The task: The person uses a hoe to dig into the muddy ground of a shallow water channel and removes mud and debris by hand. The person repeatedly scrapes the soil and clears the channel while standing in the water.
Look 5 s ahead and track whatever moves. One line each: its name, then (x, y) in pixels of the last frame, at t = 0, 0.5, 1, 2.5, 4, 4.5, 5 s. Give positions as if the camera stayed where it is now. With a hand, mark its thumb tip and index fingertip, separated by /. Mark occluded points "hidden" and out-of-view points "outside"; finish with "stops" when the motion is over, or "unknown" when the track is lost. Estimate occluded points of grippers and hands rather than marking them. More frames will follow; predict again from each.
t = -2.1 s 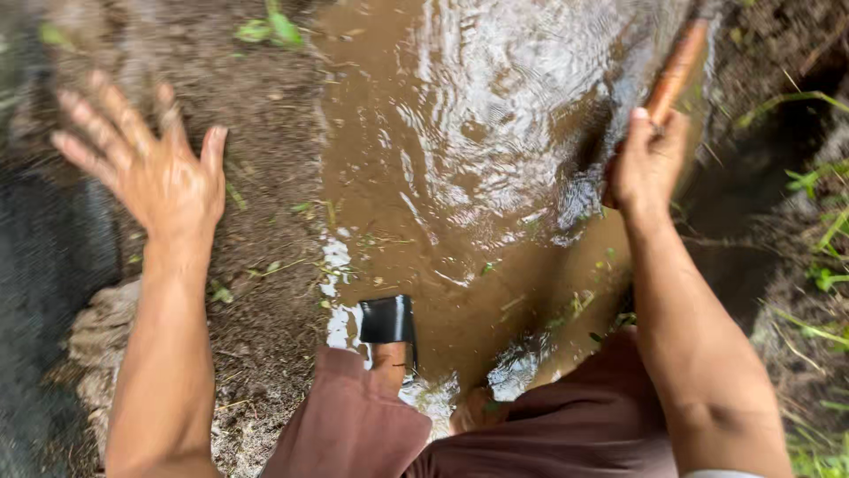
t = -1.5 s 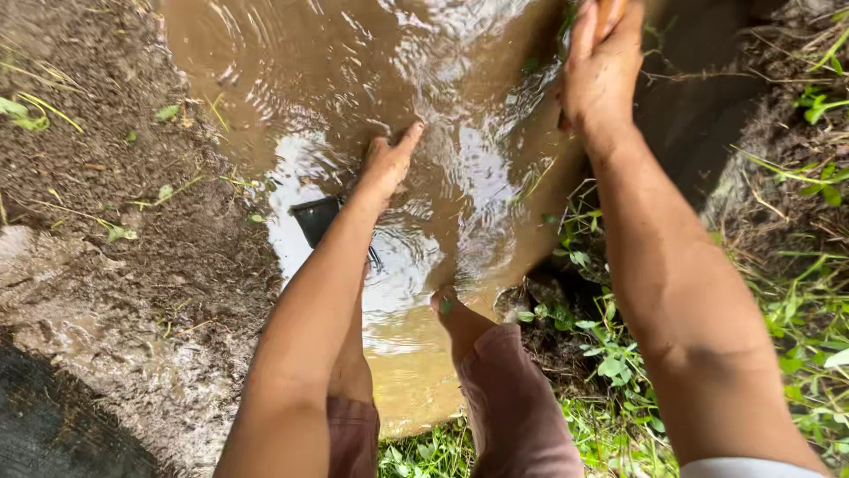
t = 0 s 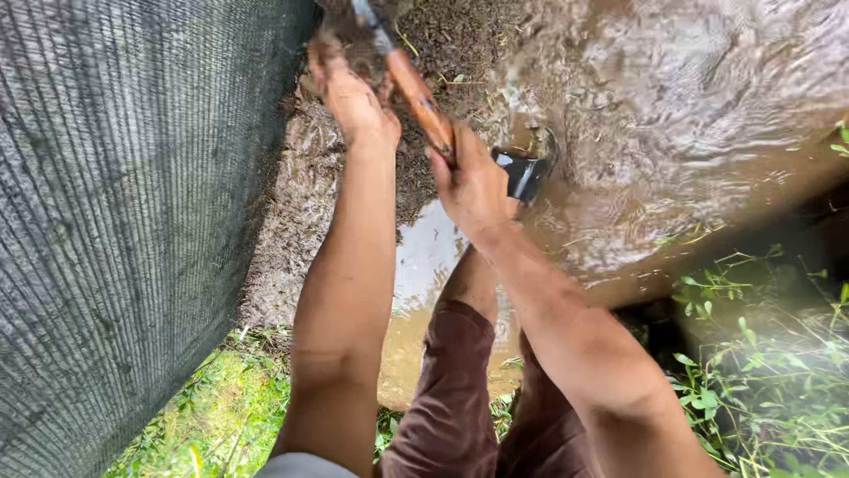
small hoe with wooden handle: (398, 64) (383, 51) (405, 54) (683, 184) (379, 55) (649, 164) (697, 212)
large brown mud clump: (348, 46) (352, 16) (354, 16) hidden hidden hidden hidden
left hand: (335, 47)/(335, 33) (379, 43)/(367, 17) (388, 66)/(379, 14) (559, 204)/(550, 198) unknown
right hand: (437, 153)/(457, 127) (417, 145)/(437, 118) (422, 146)/(439, 128) (660, 196)/(669, 206) (403, 128)/(422, 91) (585, 226)/(587, 226) (657, 227)/(647, 231)

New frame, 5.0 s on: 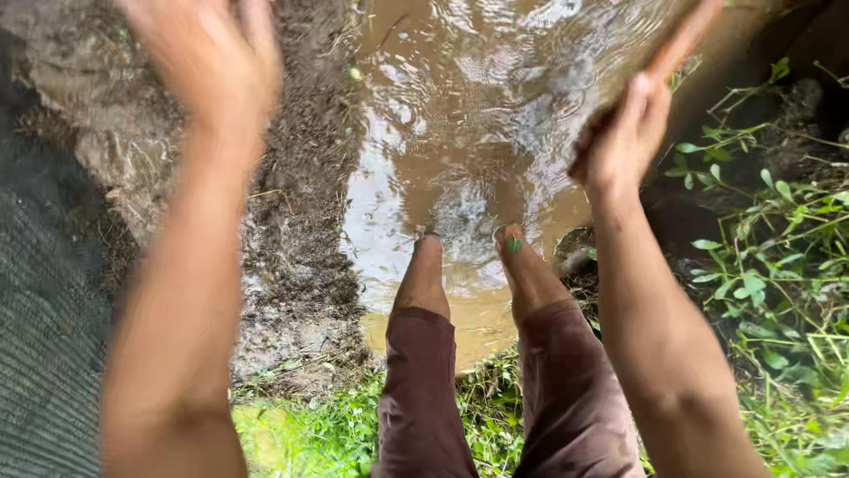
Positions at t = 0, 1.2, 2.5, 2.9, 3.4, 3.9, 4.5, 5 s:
small hoe with wooden handle: (692, 29) (556, 108) (122, 185) (431, 105) (523, 218) (705, 112) (671, 141) (609, 179)
mud clump with green weeds: hidden (490, 47) (27, 102) (107, 71) hidden hidden hidden hidden
left hand: (304, 32)/(300, 16) (430, 67)/(468, 44) (61, 83)/(55, 83) (134, 47)/(118, 54) (177, 42)/(193, 47) (634, 185)/(633, 174) (567, 103)/(552, 114) (560, 94)/(560, 101)
right hand: (638, 77)/(627, 88) (535, 191)/(549, 194) (223, 251)/(212, 207) (423, 216)/(436, 193) (493, 283)/(498, 276) (636, 169)/(636, 180) (614, 190)/(632, 197) (564, 243)/(575, 250)

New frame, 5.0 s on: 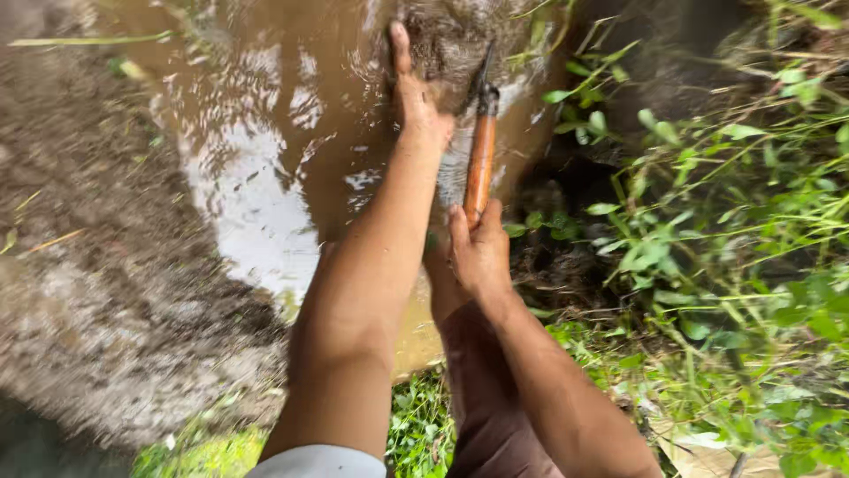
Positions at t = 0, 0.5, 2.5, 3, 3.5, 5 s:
small hoe with wooden handle: (486, 122) outside (224, 83) (218, 68) outside outside
wet dark mud clump: (444, 46) outside hidden hidden hidden hidden
left hand: (398, 35)/(420, 42) outside unknown
right hand: (457, 210)/(474, 214) (92, 406)/(97, 366) (238, 197)/(252, 187) (247, 192)/(265, 177) outside (406, 55)/(426, 62)

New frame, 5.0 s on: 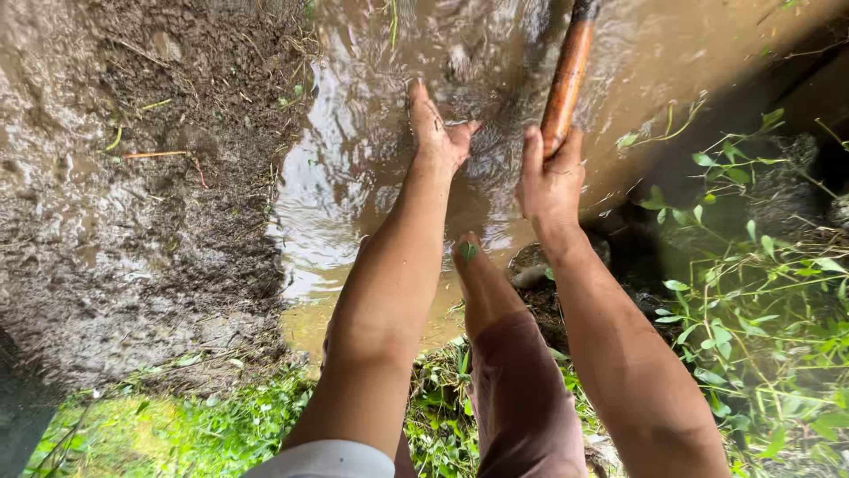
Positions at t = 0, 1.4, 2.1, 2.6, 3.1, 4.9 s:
small hoe with wooden handle: (580, 33) (365, 168) (426, 184) (435, 169) (439, 177) hidden
left hand: (414, 81)/(439, 75) (70, 83)/outside (40, 101)/outside outside (13, 102)/outside (320, 114)/(327, 118)
right hand: (532, 136)/(545, 149) (334, 282)/(358, 276) (402, 265)/(416, 263) (400, 255)/(415, 262) (402, 255)/(415, 264) (448, 54)/(466, 47)

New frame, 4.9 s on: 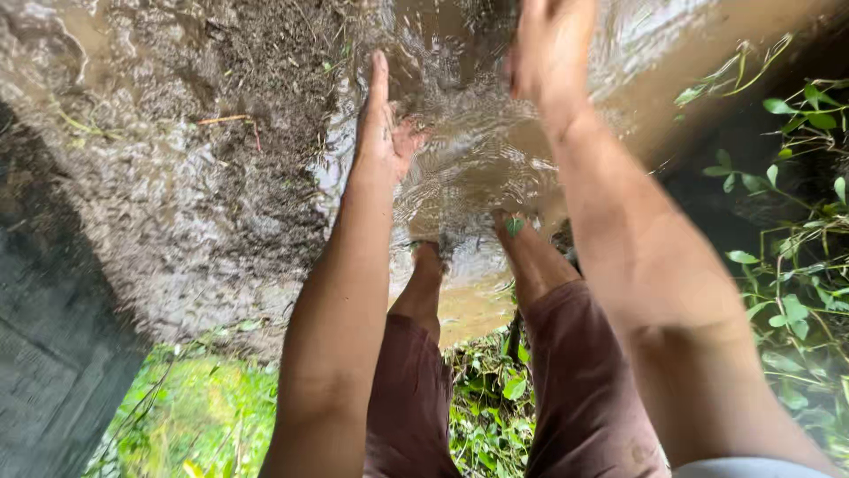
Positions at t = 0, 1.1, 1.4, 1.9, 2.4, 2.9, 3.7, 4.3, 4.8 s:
small hoe with wooden handle: hidden (527, 38) (494, 112) (429, 256) (214, 349) (141, 334) (564, 236) (619, 215) (655, 202)
small mud clump with grass: hidden hidden hidden (361, 185) (127, 291) (53, 263) hidden hidden hidden
left hand: (379, 64)/(378, 77) (394, 23)/(417, 53) (414, 32)/(421, 61) (368, 181)/(341, 166) (161, 282)/(160, 246) (126, 239)/(126, 233) (202, 225)/(126, 181) (402, 260)/(384, 240) (515, 166)/(517, 171)
right hand: outside (489, 107)/(499, 112) (469, 190)/(482, 190) (411, 349)/(429, 349) (255, 441)/(273, 421) (199, 419)/(213, 400) (515, 307)/(530, 315) (787, 132)/(734, 138) (585, 248)/(592, 258)

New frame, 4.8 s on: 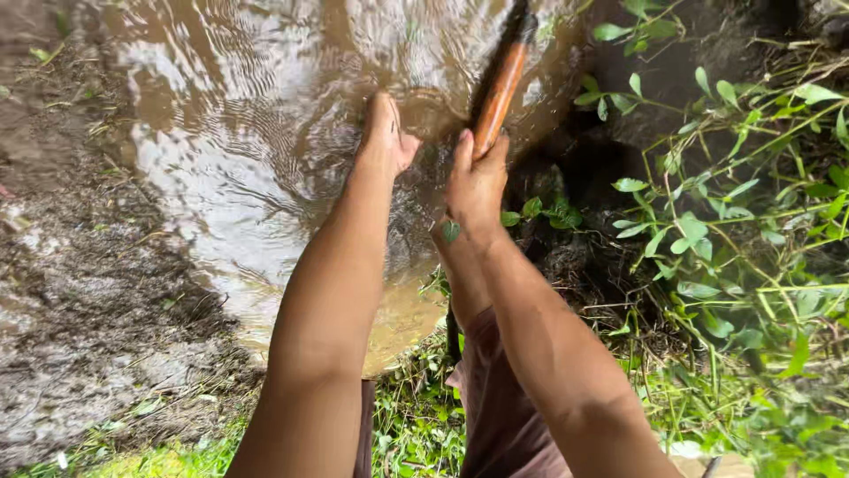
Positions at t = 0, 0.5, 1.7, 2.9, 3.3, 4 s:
small hoe with wooden handle: (513, 56) (397, 169) outside hidden hidden (424, 49)
wet dark mud clump: hidden (352, 89) outside hidden hidden hidden
left hand: (380, 76)/(393, 88) (304, 81)/(336, 72) outside (54, 205)/outside (319, 105)/(331, 114) (327, 77)/(358, 67)
right hand: (462, 131)/(475, 143) (383, 263)/(399, 265) (34, 393)/(53, 361) outside (453, 8)/outside (413, 135)/(432, 132)

